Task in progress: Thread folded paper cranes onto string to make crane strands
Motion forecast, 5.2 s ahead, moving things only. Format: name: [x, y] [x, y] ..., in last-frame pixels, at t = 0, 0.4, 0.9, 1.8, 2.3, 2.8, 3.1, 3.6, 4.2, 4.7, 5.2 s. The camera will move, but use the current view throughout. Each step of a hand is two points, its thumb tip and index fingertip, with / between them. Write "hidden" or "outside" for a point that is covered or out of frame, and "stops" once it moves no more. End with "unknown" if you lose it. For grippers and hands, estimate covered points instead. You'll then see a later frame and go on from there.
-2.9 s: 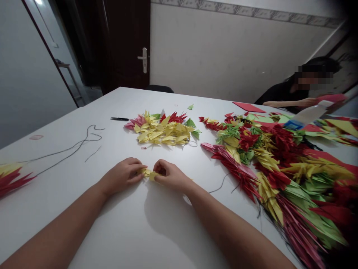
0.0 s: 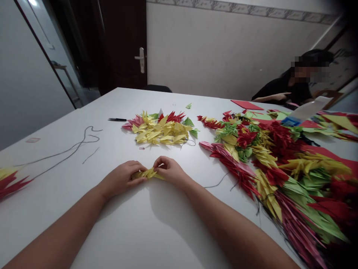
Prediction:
yellow paper crane strand: [148, 174] [147, 173] [146, 173] [144, 173] [143, 175] [144, 173] [143, 173] [144, 173] [143, 173] stops
left hand: [146, 177]/[147, 174] [146, 176]/[148, 171] [143, 175]/[146, 169] [140, 177]/[140, 173] [142, 178]/[143, 173] [145, 176]/[144, 174] [144, 176]/[142, 174] [143, 177]/[142, 174] [144, 177]/[144, 172] [143, 174]/[144, 171] [140, 175]/[141, 169]
right hand: [155, 171]/[154, 169] [152, 170]/[153, 169] [159, 178]/[156, 173] [151, 169]/[159, 168] [149, 171]/[154, 171] [151, 168]/[151, 167] [154, 174]/[152, 173] [157, 170]/[154, 166] [153, 172]/[152, 171] [154, 164]/[158, 167] [151, 183]/[155, 176]

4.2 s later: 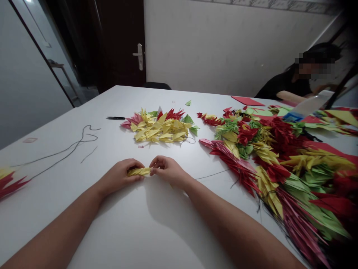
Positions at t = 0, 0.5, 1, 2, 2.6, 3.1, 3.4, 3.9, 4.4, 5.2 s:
yellow paper crane strand: [142, 172] [139, 171] [139, 171] [137, 168] [128, 169] [129, 167] [129, 167] [127, 171] [151, 175] [145, 174]
left hand: [143, 176]/[143, 171] [142, 173]/[143, 170] [139, 174]/[140, 167] [138, 168]/[138, 171] [99, 146]/[113, 140] [174, 195]/[176, 174] [172, 184]/[170, 180] [165, 177]/[160, 178] [148, 186]/[153, 155] [140, 173]/[143, 170]
right hand: [152, 171]/[150, 169] [153, 163]/[157, 165] [150, 182]/[154, 175] [164, 164]/[161, 165] [167, 151]/[168, 157] [180, 188]/[179, 188] [183, 176]/[185, 179] [202, 176]/[205, 183] [206, 173]/[210, 179] [151, 181]/[151, 175]

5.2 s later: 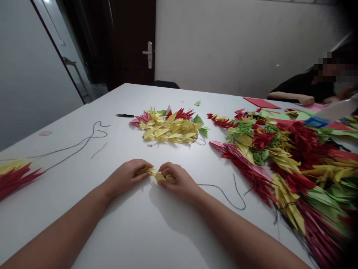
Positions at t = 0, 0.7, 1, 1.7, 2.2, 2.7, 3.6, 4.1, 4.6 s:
left hand: [149, 173]/[152, 170] [149, 175]/[148, 171] [148, 175]/[148, 172] [150, 174]/[146, 171] [149, 176]/[148, 171] [148, 176]/[150, 172] [152, 179]/[153, 170] [150, 178]/[151, 175] [156, 180]/[156, 171]
right hand: [160, 182]/[159, 175] [165, 172]/[162, 171] [164, 169]/[162, 169] [164, 169]/[162, 168] [162, 171]/[161, 171] [162, 171]/[159, 170] [158, 173]/[158, 173] [164, 174]/[161, 168] [162, 176]/[160, 171]

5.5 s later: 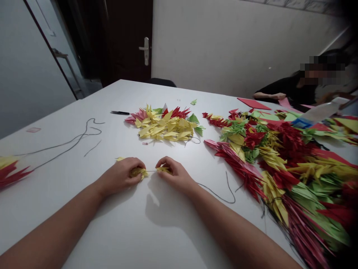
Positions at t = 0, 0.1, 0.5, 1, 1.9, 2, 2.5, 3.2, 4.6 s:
right hand: [160, 173]/[158, 168] [162, 175]/[159, 169] [159, 183]/[159, 177] [157, 180]/[154, 180] [154, 178]/[149, 175] [154, 180]/[147, 174] [151, 184]/[145, 170] [155, 172]/[153, 169] [157, 182]/[152, 172]

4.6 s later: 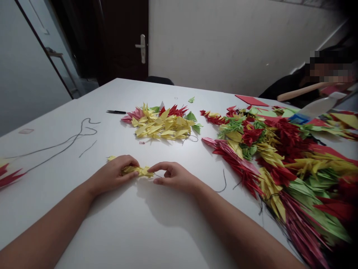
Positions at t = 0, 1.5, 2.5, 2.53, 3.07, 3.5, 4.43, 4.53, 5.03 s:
yellow paper crane strand: [137, 171] [135, 171] [136, 171] [135, 171] [140, 162] [202, 153] [187, 155] [185, 156] [189, 157]
left hand: [138, 172]/[137, 168] [138, 173]/[140, 169] [140, 173]/[142, 168] [140, 173]/[143, 167] [147, 164]/[146, 156] [174, 150]/[173, 146] [185, 168]/[176, 161] [184, 167]/[173, 162] [185, 167]/[184, 163]
right hand: [154, 182]/[148, 172] [149, 172]/[149, 170] [155, 173]/[158, 178] [155, 172]/[157, 178] [164, 147]/[165, 156] [222, 79]/[217, 105] [231, 101]/[227, 112] [234, 100]/[231, 110] [241, 90]/[231, 102]

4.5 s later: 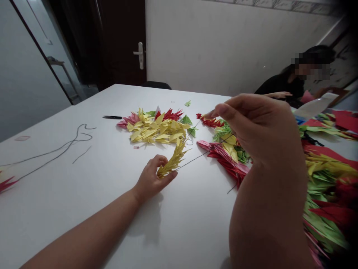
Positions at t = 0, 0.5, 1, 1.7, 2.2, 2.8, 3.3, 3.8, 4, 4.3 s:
yellow paper crane strand: [174, 161] [177, 162] [182, 164] [183, 167] [181, 171] [178, 169] [179, 168] [179, 170] stops
left hand: [175, 172]/[165, 167] [175, 172]/[176, 167] [179, 176]/[175, 174] [186, 181]/[180, 166] [183, 175]/[179, 173] [183, 176]/[178, 166] [182, 174]/[177, 170] [180, 174]/[176, 158] [178, 171]/[176, 159] [181, 174]/[178, 160]
right hand: [213, 106]/[213, 116] [219, 97]/[213, 107] [221, 94]/[217, 105] [198, 104]/[199, 117] [186, 107]/[187, 118] [185, 109]/[188, 122] [187, 107]/[190, 118] [172, 116]/[182, 128] [168, 118]/[178, 128] [164, 119]/[178, 132]

